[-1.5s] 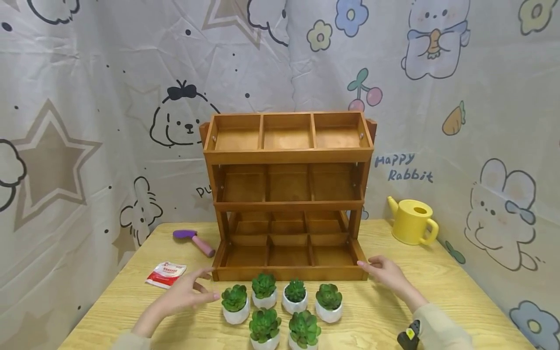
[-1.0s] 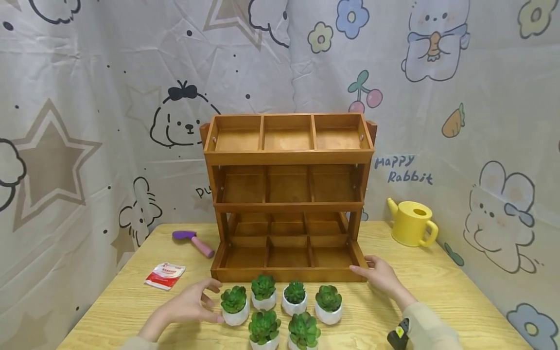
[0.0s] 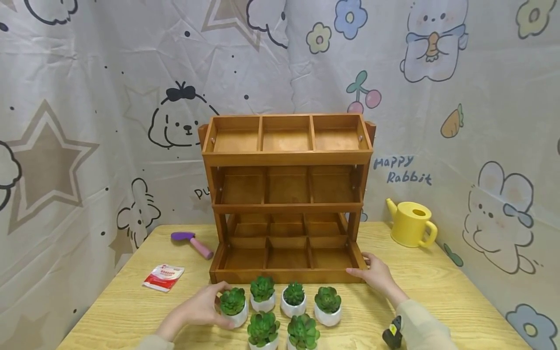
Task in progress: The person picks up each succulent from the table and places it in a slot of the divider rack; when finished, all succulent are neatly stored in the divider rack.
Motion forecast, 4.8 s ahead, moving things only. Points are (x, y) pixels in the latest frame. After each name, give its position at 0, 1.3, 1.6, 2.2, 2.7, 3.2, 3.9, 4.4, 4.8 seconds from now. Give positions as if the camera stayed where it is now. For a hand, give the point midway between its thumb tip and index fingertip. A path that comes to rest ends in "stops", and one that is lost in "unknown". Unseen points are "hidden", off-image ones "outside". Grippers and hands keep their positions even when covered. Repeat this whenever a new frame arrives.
green succulent in white pot: (234, 306) (230, 308) (225, 292) (234, 257) (242, 251) (246, 254) stops
left hand: (236, 303) (235, 305) (232, 292) (237, 256) (246, 250) stops

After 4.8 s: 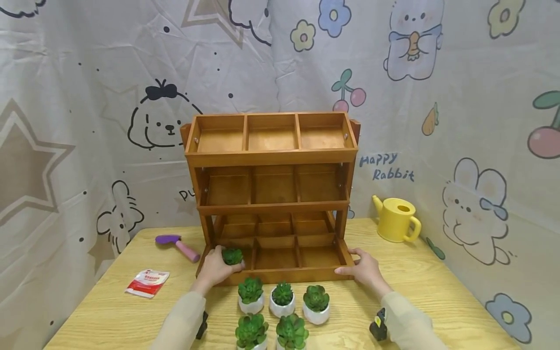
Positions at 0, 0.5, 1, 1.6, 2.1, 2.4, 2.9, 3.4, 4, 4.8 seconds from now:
green succulent in white pot: (251, 296) (251, 296) (251, 296) (251, 294) (251, 295) (251, 294) (250, 295) (250, 288) (265, 257) (275, 255)
left hand: (235, 254) (242, 261) (245, 287) (253, 293) (255, 293) (255, 293) (255, 294) (256, 286) (271, 255) (280, 252)

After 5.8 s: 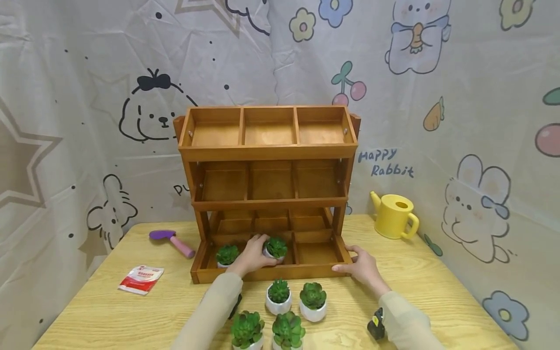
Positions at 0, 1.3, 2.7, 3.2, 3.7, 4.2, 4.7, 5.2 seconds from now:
left hand: (275, 248) (274, 249) (266, 259) (272, 287) (278, 294) (281, 294) (285, 292) (289, 288)

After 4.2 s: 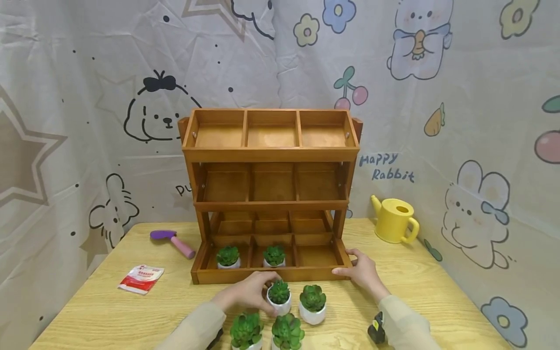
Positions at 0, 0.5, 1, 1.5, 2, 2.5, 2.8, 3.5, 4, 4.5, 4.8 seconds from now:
small dark green succulent in white pot: (279, 297) (283, 295) (287, 292) (293, 278) (303, 260) (307, 251) (314, 247) (320, 251) stops
left hand: (281, 295) (285, 293) (289, 290) (295, 276) (304, 260) (309, 250) (316, 247) (320, 249) stops

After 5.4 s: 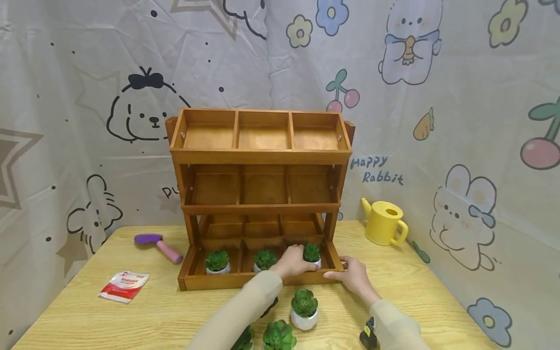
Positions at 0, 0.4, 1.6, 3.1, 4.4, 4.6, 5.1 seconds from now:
large leafy succulent in white pot: (244, 339) (244, 339) (244, 339) (235, 339) (229, 318) (225, 300) (222, 246)
left hand: (309, 254) (311, 255) (290, 246) (243, 335) (235, 312) (230, 296) (228, 243)

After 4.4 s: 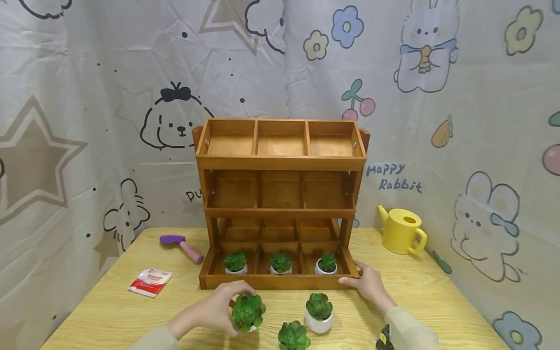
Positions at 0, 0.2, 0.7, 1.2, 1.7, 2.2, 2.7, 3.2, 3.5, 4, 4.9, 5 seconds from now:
large leafy succulent in white pot: (248, 313) (244, 296) (242, 244) (235, 213) (238, 198) stops
left hand: (252, 310) (248, 293) (247, 243) (239, 210) (240, 195) (239, 194) (239, 196) (239, 196) (238, 195) (237, 196) (235, 210) (242, 222)

